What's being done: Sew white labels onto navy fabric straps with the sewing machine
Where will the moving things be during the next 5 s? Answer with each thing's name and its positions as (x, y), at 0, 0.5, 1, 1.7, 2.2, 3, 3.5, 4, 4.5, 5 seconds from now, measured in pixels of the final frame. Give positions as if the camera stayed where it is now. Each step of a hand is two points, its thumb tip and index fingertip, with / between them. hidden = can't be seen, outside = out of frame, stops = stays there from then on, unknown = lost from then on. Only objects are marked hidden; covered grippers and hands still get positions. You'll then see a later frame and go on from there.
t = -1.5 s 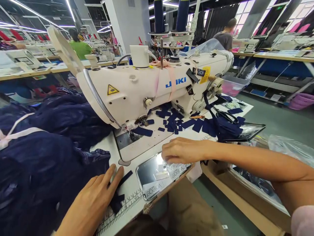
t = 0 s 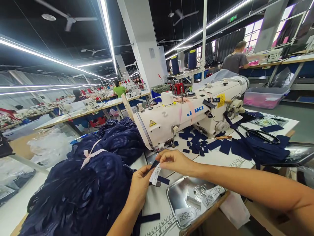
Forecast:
navy fabric strap: (160, 178) (158, 183) (159, 184) (165, 160) (163, 166) (162, 168) (165, 170) stops
white printed label: (155, 174) (157, 169) (159, 172) hidden hidden hidden hidden hidden (162, 165) (161, 166)
small navy fabric piece: hidden hidden hidden hidden hidden (167, 153) (163, 154) (162, 156) stops
left hand: (159, 169)/(158, 169) (161, 171)/(159, 172) (162, 172)/(160, 174) (163, 163)/(164, 166) (161, 169)/(162, 172) (160, 171)/(161, 175) (163, 173)/(163, 176) (165, 173)/(167, 177) stops
right hand: (160, 167)/(162, 167) (159, 165)/(161, 165) (160, 168)/(162, 169) (183, 134)/(183, 134) unknown

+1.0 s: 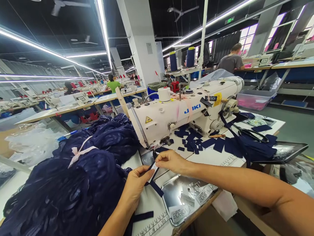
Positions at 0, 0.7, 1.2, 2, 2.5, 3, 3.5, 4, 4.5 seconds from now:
navy fabric strap: (153, 183) (159, 158) (157, 164) (156, 166) (160, 168) stops
white printed label: (154, 170) hidden hidden hidden hidden hidden (156, 163) stops
small navy fabric piece: hidden hidden hidden (162, 152) (158, 152) (156, 155) stops
left hand: (156, 170)/(154, 173) (157, 161)/(158, 165) (156, 168)/(156, 171) (154, 169)/(155, 173) (157, 171)/(157, 175) (160, 171)/(161, 175) (159, 171)/(159, 178) (159, 172)/(160, 178) (159, 173)/(162, 176)
right hand: (154, 167)/(157, 167) (178, 133)/(178, 132) unknown

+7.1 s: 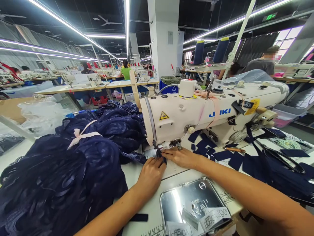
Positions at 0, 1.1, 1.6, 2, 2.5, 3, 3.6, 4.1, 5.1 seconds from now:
navy fabric strap: (160, 156) (152, 158) (158, 154) stops
left hand: (160, 167)/(163, 169) (139, 160)/(145, 158) (158, 159)/(159, 160) (158, 162)/(160, 162) (152, 167)/(161, 162) (148, 166)/(160, 159) (149, 159)/(149, 156) (149, 155)/(151, 152) (151, 151)/(151, 151)
right hand: (171, 156)/(161, 155) (166, 166)/(162, 159) (166, 162)/(160, 159) (167, 160)/(162, 161) (168, 161)/(163, 161) (165, 165)/(161, 158) (164, 160)/(163, 150) (177, 161)/(173, 162) (171, 163)/(167, 163)

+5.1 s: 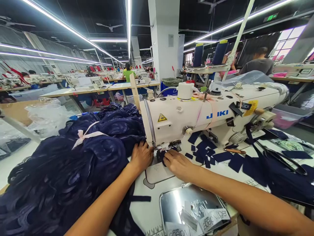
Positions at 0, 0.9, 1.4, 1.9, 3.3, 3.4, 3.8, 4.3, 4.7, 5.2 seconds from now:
navy fabric strap: (141, 199) (141, 199) (141, 199) hidden (164, 205) (167, 206) (167, 168) (165, 192) (158, 196) (155, 195)
left hand: (151, 151)/(152, 152) (116, 172)/(121, 167) (109, 170)/(112, 172) (103, 172)/(111, 178) (160, 199)/(157, 209) (167, 188)/(168, 193) (171, 167)/(168, 169) (170, 174)/(165, 181) (168, 179)/(163, 185) (165, 177)/(161, 180)
right hand: (170, 163)/(167, 164) (172, 159)/(173, 157) (166, 172)/(164, 172) (124, 149)/(124, 149) (217, 211)/(214, 212) (217, 208)/(213, 211) (210, 198)/(210, 202) (168, 178)/(163, 174) (166, 172)/(163, 167) (159, 172)/(166, 174)

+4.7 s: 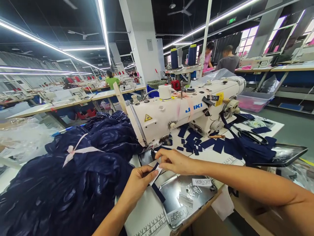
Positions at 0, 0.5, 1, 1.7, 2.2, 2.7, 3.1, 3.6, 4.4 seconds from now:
navy fabric strap: (155, 187) (152, 187) (150, 187) (158, 163) (152, 169) (155, 167) (156, 166) (153, 170) (154, 155)
white printed label: (155, 174) (154, 172) (153, 180) hidden hidden (152, 165) (152, 164) hidden hidden
small navy fabric piece: hidden hidden hidden (167, 153) (154, 154) (154, 155) (155, 154) (155, 156) (154, 153)
left hand: (162, 171)/(159, 178) (159, 170)/(157, 174) (156, 175)/(153, 181) (155, 167)/(157, 169) (151, 172)/(151, 177) (152, 172)/(154, 170) (153, 171)/(155, 169) (151, 176)/(152, 178) (155, 166)/(159, 169)
right hand: (160, 167)/(157, 162) (154, 167)/(160, 168) (166, 161)/(164, 160) (172, 147)/(164, 150) (158, 166)/(159, 163) (159, 160)/(160, 164) (159, 161)/(159, 165) (165, 174)/(162, 173) (165, 156)/(157, 156)

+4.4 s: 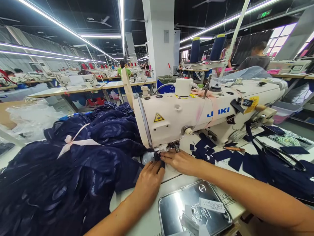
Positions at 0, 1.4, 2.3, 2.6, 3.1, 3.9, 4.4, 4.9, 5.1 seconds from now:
navy fabric strap: (158, 159) (151, 161) (156, 157) (156, 157) (155, 159) (159, 157) (159, 158) (158, 157) hidden
left hand: (157, 172)/(162, 175) (137, 165)/(147, 159) (148, 172)/(158, 163) (145, 168)/(156, 160) (148, 163)/(149, 160) (148, 158)/(154, 152) (150, 156)/(152, 154) (149, 155)/(151, 153) (141, 180)/(147, 181)
right hand: (169, 161)/(161, 160) (166, 169)/(161, 162) (163, 172)/(158, 160) (164, 168)/(159, 158) (163, 161)/(163, 153) (173, 165)/(170, 167) (170, 166)/(167, 167) (171, 160)/(169, 163) (173, 157)/(171, 158)

